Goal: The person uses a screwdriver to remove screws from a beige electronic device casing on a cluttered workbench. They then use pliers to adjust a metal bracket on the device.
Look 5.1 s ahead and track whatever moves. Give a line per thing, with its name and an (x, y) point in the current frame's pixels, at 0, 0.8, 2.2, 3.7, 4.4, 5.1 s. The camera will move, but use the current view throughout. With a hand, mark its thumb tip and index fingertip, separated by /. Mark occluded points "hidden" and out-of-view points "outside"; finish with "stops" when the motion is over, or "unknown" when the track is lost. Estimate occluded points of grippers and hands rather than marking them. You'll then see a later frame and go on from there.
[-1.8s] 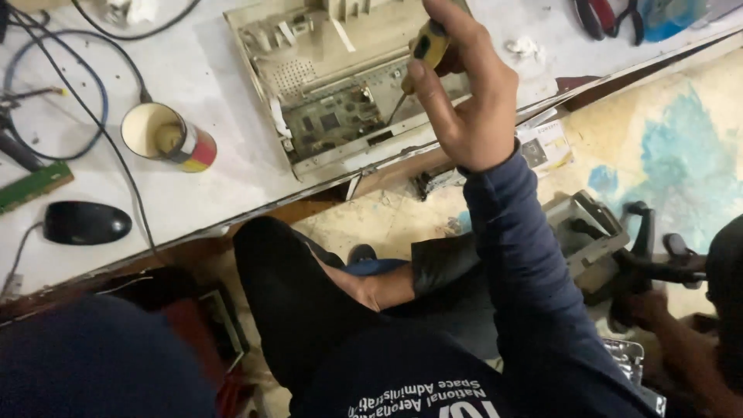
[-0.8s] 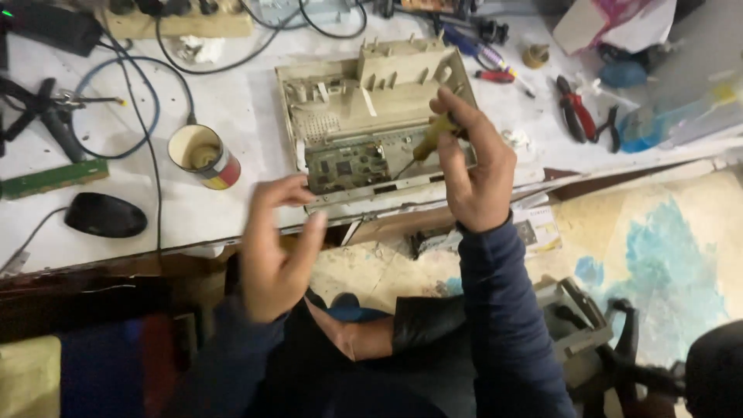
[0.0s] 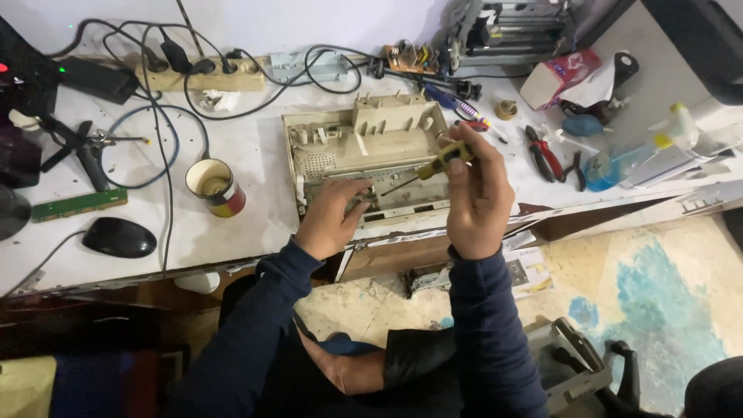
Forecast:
yellow-handled screwdriver: (427, 171) (504, 250) (360, 317) (343, 294) (366, 292) (384, 290)
beige device casing: (371, 165) (371, 165) (371, 165) (394, 177) stops
left hand: (364, 200)/(369, 181) (217, 174)/(220, 161) (304, 249)/(301, 229) (314, 216)/(305, 218) (303, 202)/(301, 208) (304, 205)/(301, 209)
right hand: (459, 160)/(464, 128) (563, 253)/(581, 236) (361, 338)/(341, 324) (354, 301)/(345, 292) (372, 308)/(362, 291) (392, 304)/(382, 289)

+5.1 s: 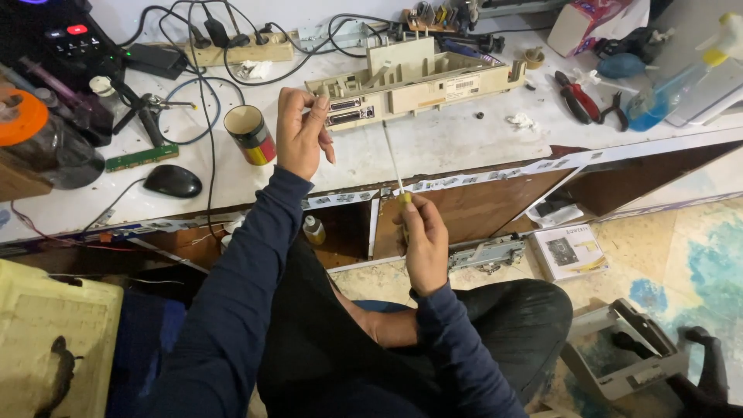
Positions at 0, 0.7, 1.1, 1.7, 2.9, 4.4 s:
yellow-handled screwdriver: (404, 196) (400, 191) (400, 192) (391, 190) (364, 198) (396, 189)
right hand: (412, 207)/(402, 199) (408, 202)/(398, 192) (408, 202)/(399, 193) (400, 199)/(391, 189) (372, 208)/(366, 201) (406, 198)/(397, 192)

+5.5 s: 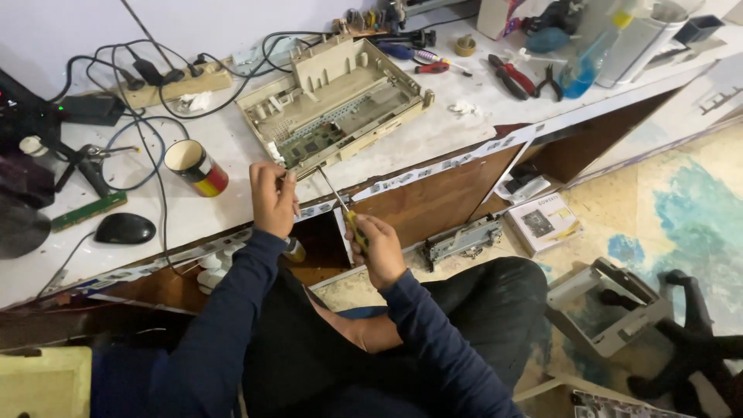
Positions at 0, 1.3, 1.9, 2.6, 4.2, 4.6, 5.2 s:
yellow-handled screwdriver: (347, 212) (461, 131) (434, 97) (355, 200) (408, 239) (397, 245) (325, 231)
beige device casing: (334, 110) (326, 106) (317, 115) stops
left hand: (287, 172)/(287, 178) (303, 161)/(285, 167) (282, 181)/(259, 163) (333, 220)/(330, 197) unknown
right hand: (358, 219)/(348, 218) (438, 138)/(444, 137) (427, 106)/(436, 101) (339, 212)/(348, 225) (396, 238)/(397, 251) (385, 245)/(385, 251) (321, 237)/(324, 233)

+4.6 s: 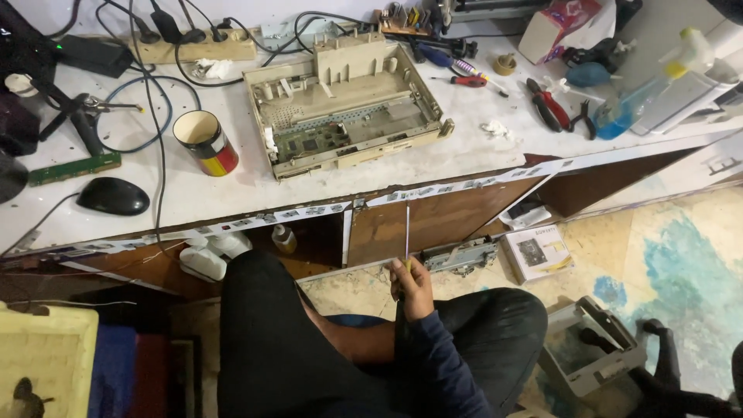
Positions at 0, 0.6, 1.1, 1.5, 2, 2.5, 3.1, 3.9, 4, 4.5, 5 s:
yellow-handled screwdriver: (407, 261) (338, 238) (338, 228) (340, 228) (338, 229) (339, 229) (344, 232) (340, 234) (339, 233) (340, 229) (335, 227)
right hand: (395, 260)/(393, 266) (334, 245)/(336, 240) (337, 235)/(336, 229) (340, 234)/(335, 230) (336, 235)/(331, 233) (338, 234)/(331, 245) (342, 237)/(335, 239) (339, 239)/(334, 254) (338, 239)/(332, 253) (346, 230)/(326, 228) (332, 230)/(335, 225)

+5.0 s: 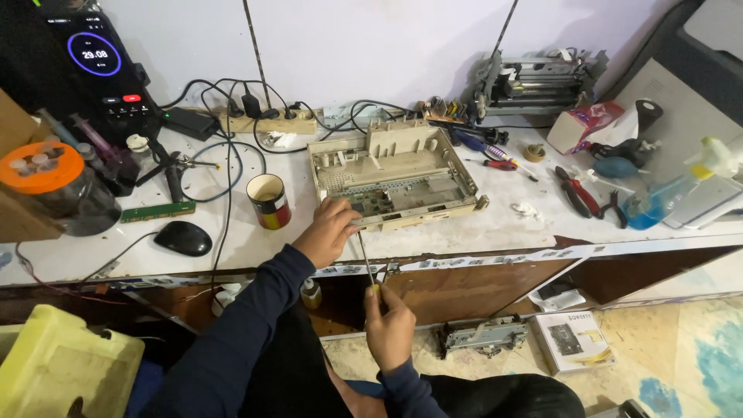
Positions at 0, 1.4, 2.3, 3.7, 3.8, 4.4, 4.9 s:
yellow-handled screwdriver: (374, 287) (373, 286) (390, 289) (403, 289) (404, 289) (399, 287) (404, 285)
beige device casing: (392, 176) (394, 175) (395, 176) (409, 178) stops
left hand: (358, 226)/(360, 219) (358, 223)/(359, 218) (374, 230)/(367, 224) (408, 217)/(377, 174) (407, 219)/(379, 178) (398, 214)/(375, 181) (401, 212)/(374, 180)
right hand: (372, 289)/(373, 285) (375, 288)/(361, 282) (394, 296)/(387, 283) (409, 296)/(397, 288) (409, 296)/(397, 288) (403, 293)/(395, 281) (406, 292)/(407, 284)

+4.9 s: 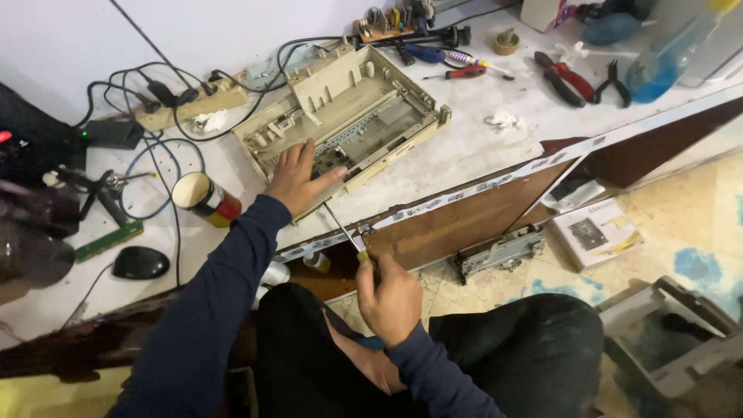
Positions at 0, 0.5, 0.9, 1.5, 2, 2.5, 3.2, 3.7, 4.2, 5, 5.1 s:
yellow-handled screwdriver: (362, 255) (353, 264) (338, 253) (336, 255) (331, 258) (320, 256) (312, 253) (307, 255) (312, 260) (322, 287) (322, 288)
beige device casing: (341, 130) (318, 130) stops
left hand: (342, 172)/(311, 141) (293, 165)/(274, 144) (343, 233)/(338, 243) (343, 229)/(339, 237) (344, 232)/(341, 239) (332, 233)/(338, 237) (326, 230)/(332, 236) (308, 236)/(331, 242) (316, 238)/(338, 245) (275, 209)/(282, 214) (267, 205)/(277, 207)
right hand: (363, 264)/(368, 252) (353, 274)/(362, 260) (342, 279)/(342, 264) (326, 281)/(341, 261) (320, 282)/(339, 266) (317, 287)/(336, 274) (304, 295)/(332, 273) (301, 295)/(322, 281) (309, 303)/(324, 291) (339, 334)/(338, 315) (341, 334)/(340, 314)

